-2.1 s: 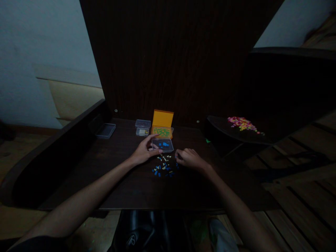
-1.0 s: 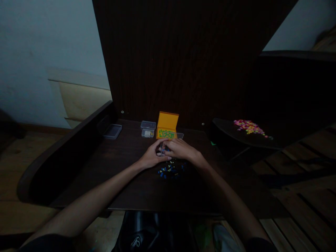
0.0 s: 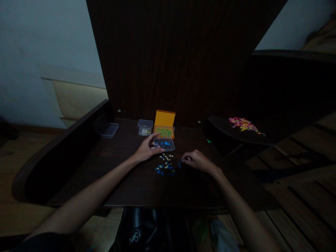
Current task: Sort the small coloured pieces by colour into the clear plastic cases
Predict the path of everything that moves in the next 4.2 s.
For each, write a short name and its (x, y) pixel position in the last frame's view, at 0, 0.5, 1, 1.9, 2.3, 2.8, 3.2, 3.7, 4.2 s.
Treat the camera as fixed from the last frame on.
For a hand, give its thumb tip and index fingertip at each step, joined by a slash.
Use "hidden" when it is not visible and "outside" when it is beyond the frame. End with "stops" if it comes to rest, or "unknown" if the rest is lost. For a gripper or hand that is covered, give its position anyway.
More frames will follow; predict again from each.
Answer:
right hand: (184, 160)/(182, 161) (171, 147)/(169, 147) (169, 146)/(167, 146) (166, 152)/(164, 154) (163, 143)/(162, 144) (165, 144)/(163, 144) (174, 148)/(168, 145) (167, 146)/(161, 145) (180, 157)/(176, 155)

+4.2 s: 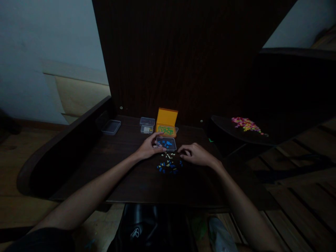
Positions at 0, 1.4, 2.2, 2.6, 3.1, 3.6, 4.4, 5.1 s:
right hand: (182, 156)/(178, 153) (183, 166)/(184, 166) (184, 164)/(183, 165) (183, 162)/(181, 162) stops

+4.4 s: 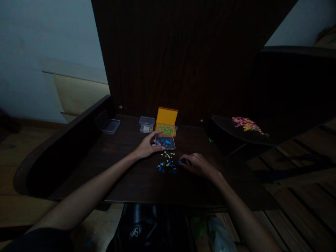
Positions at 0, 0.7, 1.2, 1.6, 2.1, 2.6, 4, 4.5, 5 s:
right hand: (181, 164)/(179, 162) (182, 162)/(181, 160) (181, 163)/(181, 162) (182, 163)/(180, 162) (181, 163)/(179, 160) (181, 163)/(180, 163) (163, 147)/(164, 144) (167, 146)/(164, 143) (174, 151)/(170, 151)

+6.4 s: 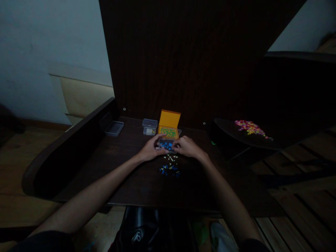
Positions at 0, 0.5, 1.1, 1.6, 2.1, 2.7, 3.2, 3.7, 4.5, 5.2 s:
right hand: (174, 148)/(172, 149) (178, 149)/(176, 150) (181, 153)/(174, 153) (178, 154)/(173, 147) (178, 154)/(172, 147) (177, 154)/(172, 149) (178, 153)/(173, 147) (174, 155)/(170, 150) (179, 168)/(177, 169) (179, 153)/(178, 153)

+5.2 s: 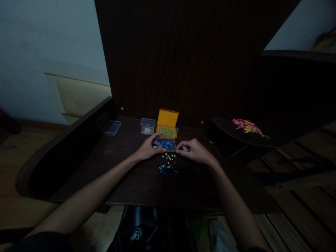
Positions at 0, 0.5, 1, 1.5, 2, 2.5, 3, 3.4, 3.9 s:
right hand: (177, 152)/(176, 152) (172, 147)/(170, 148) (175, 148)/(169, 148) (175, 166)/(175, 167) (175, 164)/(175, 165) (174, 148)/(173, 148) (174, 149)/(173, 148) (173, 147)/(173, 147) (176, 144)/(173, 143)

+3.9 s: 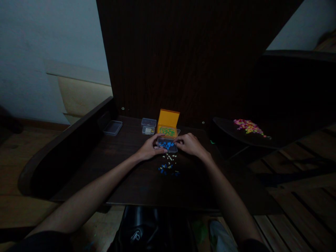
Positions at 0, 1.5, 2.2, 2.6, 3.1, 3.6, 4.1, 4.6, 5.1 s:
right hand: (177, 144)/(173, 143) (172, 168)/(172, 168) (177, 167)/(175, 168) (178, 168)/(176, 167) (176, 168)/(173, 168) (175, 167)/(174, 169) (175, 148)/(172, 150) (175, 148)/(173, 148) unknown

